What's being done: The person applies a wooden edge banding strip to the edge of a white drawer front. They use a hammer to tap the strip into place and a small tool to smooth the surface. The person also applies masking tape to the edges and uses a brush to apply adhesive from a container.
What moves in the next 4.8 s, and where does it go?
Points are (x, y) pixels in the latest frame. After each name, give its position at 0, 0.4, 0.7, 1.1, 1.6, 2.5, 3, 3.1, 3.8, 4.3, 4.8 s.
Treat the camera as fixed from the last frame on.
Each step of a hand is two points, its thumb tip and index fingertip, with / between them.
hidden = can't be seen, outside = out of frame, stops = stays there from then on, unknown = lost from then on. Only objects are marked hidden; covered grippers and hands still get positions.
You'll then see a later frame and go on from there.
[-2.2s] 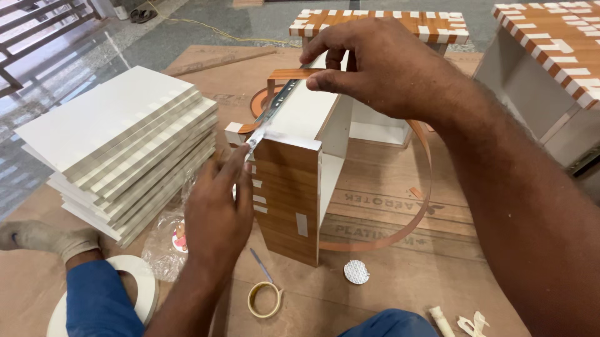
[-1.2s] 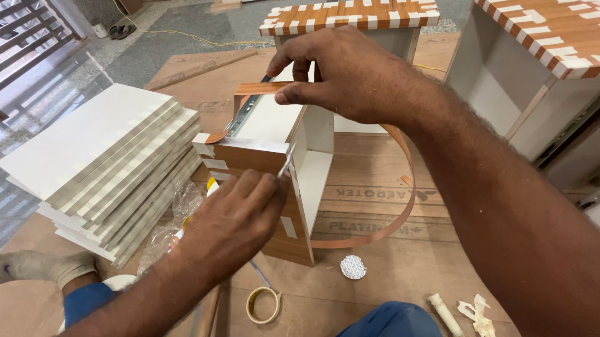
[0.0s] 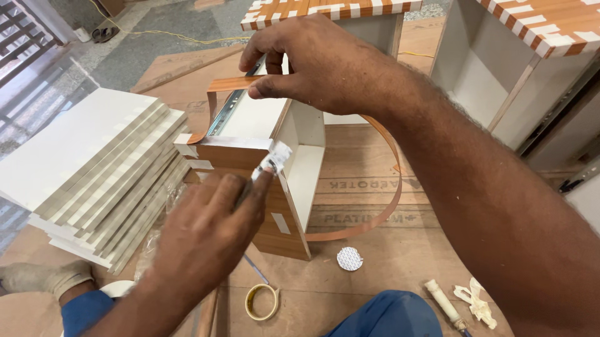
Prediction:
wood-grain edge banding strip: (239, 84) (244, 84) (244, 88) (247, 89) (250, 91) (256, 96) (258, 101) (256, 100) (262, 102) (261, 110) (262, 111)
flat metal glue spreader: (268, 166) (284, 190) (274, 176) (284, 187) (287, 171) (287, 190) (285, 201) (284, 214) (296, 196) (294, 190) (287, 211)
left hand: (258, 200)/(267, 174) (271, 218)/(278, 190) (261, 216)/(270, 185) (279, 227)/(282, 201) (279, 208)/(279, 179) (288, 220)/(285, 191) (266, 234)/(278, 207) (263, 248)/(275, 220) (298, 224)/(294, 197) (293, 220)/(290, 191) (285, 239)/(283, 213)
right hand: (250, 92)/(248, 67) (256, 97)/(256, 74) (258, 100)/(257, 77) (263, 101)/(262, 78) (265, 106)/(263, 80) (267, 112)/(265, 87) (270, 116)/(268, 91) (271, 115)/(270, 92) (271, 119)/(269, 94) (274, 126)/(271, 102) (275, 129)/(274, 105)

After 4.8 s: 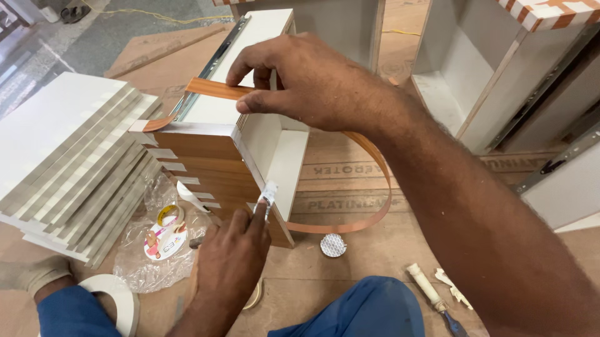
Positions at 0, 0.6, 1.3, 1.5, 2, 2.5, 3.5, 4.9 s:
wood-grain edge banding strip: (225, 91) (230, 96) (231, 102) (229, 103) (233, 103) (234, 103) (234, 99) (224, 84)
flat metal glue spreader: (266, 198) (269, 217) (277, 203) (260, 182) (261, 190) (271, 178) (283, 212) (242, 149)
left hand: (265, 226)/(262, 200) (252, 253)/(261, 223) (272, 236)/(270, 210) (249, 217)/(253, 191) (261, 228)/(255, 203) (261, 217)/(261, 191) (275, 246)/(273, 215) (229, 188)/(230, 157)
right hand: (240, 110)/(240, 84) (241, 116)/(239, 88) (245, 121)/(242, 94) (246, 123)/(241, 95) (246, 121)/(241, 94) (248, 121)/(243, 96) (245, 119)/(242, 91) (237, 103)/(233, 76)

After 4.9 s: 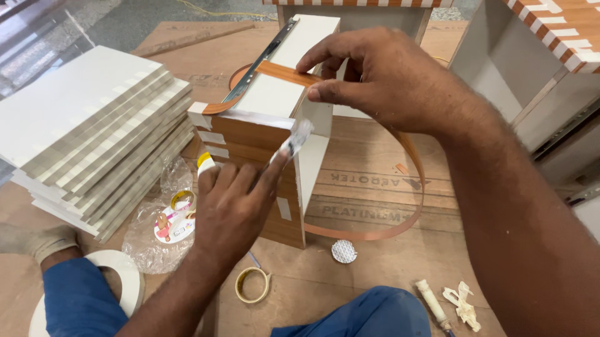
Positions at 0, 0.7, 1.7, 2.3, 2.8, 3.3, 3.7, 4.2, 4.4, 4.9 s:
wood-grain edge banding strip: (296, 77) (295, 81) (294, 89) (302, 92) (300, 97) (318, 117) (339, 142) (318, 145) stops
flat metal glue spreader: (293, 143) (297, 165) (296, 191) (304, 219) (303, 217) (290, 232) (219, 179) (207, 180) stops
left hand: (274, 180)/(283, 150) (292, 198)/(291, 170) (289, 224)/(290, 193) (292, 251)/(299, 221) (299, 239)/(292, 215) (275, 259)/(267, 234) (222, 187)/(205, 172) (216, 183)/(187, 165) (247, 239)/(216, 205) outside/(310, 281)
right hand: (308, 97)/(304, 70) (308, 100)/(300, 71) (308, 112)/(303, 83) (312, 116)/(307, 88) (312, 120)/(306, 92) (324, 140)/(315, 98) (356, 168)/(361, 131) (412, 227)/(432, 210) (348, 262)/(362, 240) (338, 240)/(315, 214)

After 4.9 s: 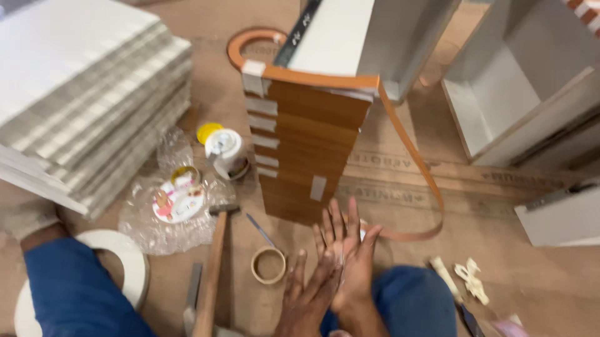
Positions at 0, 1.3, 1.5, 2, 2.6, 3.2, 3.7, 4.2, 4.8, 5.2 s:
white drawer with wood-grain front: (309, 110) (309, 110) (309, 110) (309, 110) (337, 120) (336, 115) (333, 115) (337, 109) (343, 108) (344, 110)
wood-grain edge banding strip: (397, 126) (397, 126) (397, 126) (397, 126) (397, 126) (407, 98) (435, 178) (379, 93) (401, 95) (400, 96)
left hand: (353, 326)/(337, 264) (335, 260)/(315, 236) (329, 258)/(307, 230) (252, 185)/(205, 158) (301, 170)/(261, 137) (314, 139)/(266, 73) (329, 133)/(305, 69) (310, 106)/(307, 74) (312, 107)/(312, 80) (312, 112)/(312, 85)
right hand: (382, 224)/(346, 195) (339, 257)/(312, 243) (351, 244)/(330, 234) (333, 200)/(361, 177) (350, 192)/(352, 180) (435, 177)/(440, 165) (338, 103)/(333, 85) (387, 108)/(391, 98) (408, 110)/(411, 103) (398, 131)/(402, 126)

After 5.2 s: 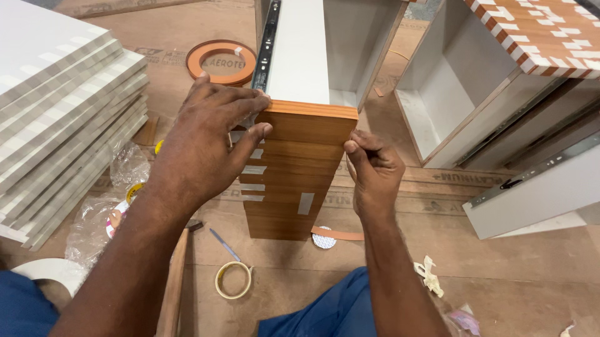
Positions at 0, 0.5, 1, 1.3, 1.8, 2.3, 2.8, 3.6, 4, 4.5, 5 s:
white drawer with wood-grain front: (298, 126) (303, 122) (302, 124) (289, 120) (281, 123) (290, 116) (287, 139) (282, 124) (279, 139) stops
wood-grain edge banding strip: (349, 113) (346, 115) (352, 114) (349, 111) (309, 108) (344, 113) (353, 233) (335, 106) (345, 114) (306, 103) (348, 118)
left hand: (266, 131)/(265, 104) (341, 169)/(335, 102) (339, 158)/(342, 110) (362, 152)/(334, 105) (351, 114)/(348, 110) (367, 137)/(339, 103) (232, 77)/(219, 53) (218, 78)/(221, 55) (256, 82)/(214, 39) (397, 142)/(356, 90) (363, 149)/(367, 103)
right hand: (351, 144)/(354, 140) (344, 166)/(345, 160) (343, 168)/(345, 163) (336, 177)/(338, 174) (338, 184)/(339, 179) (361, 179)/(355, 161) (259, 58)/(262, 23) (351, 50)/(335, 32) (389, 97)/(369, 85) (344, 149)/(346, 147) (340, 141)/(344, 109)

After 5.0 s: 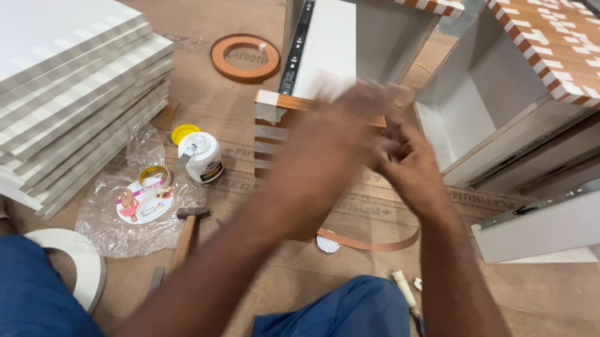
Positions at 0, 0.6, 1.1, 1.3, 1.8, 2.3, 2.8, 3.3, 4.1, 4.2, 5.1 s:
wood-grain edge banding strip: (377, 122) (373, 110) (382, 114) stops
cream masking tape roll: hidden (232, 268) (258, 260) (267, 252) (298, 248) (270, 172) (272, 150) (274, 139) (279, 150) (276, 150) (330, 161)
left hand: (394, 155)/(403, 109) (240, 286)/(235, 269) (263, 279)/(263, 269) (271, 275)/(272, 259) (308, 278)/(305, 262) (303, 158)/(310, 181) (296, 138)/(308, 159) (298, 140)/(307, 161) (293, 130)/(304, 164) (287, 129)/(302, 160) (372, 203)/(356, 197)
right hand: (367, 143)/(374, 113) (368, 119)/(376, 100) (434, 235)/(424, 245) (420, 295)/(413, 306) (336, 243)/(334, 212) (316, 83)/(321, 97) (305, 85)/(313, 83) (305, 99)/(318, 109) (297, 124)/(318, 101) (293, 129)/(315, 101) (360, 117)/(367, 128)

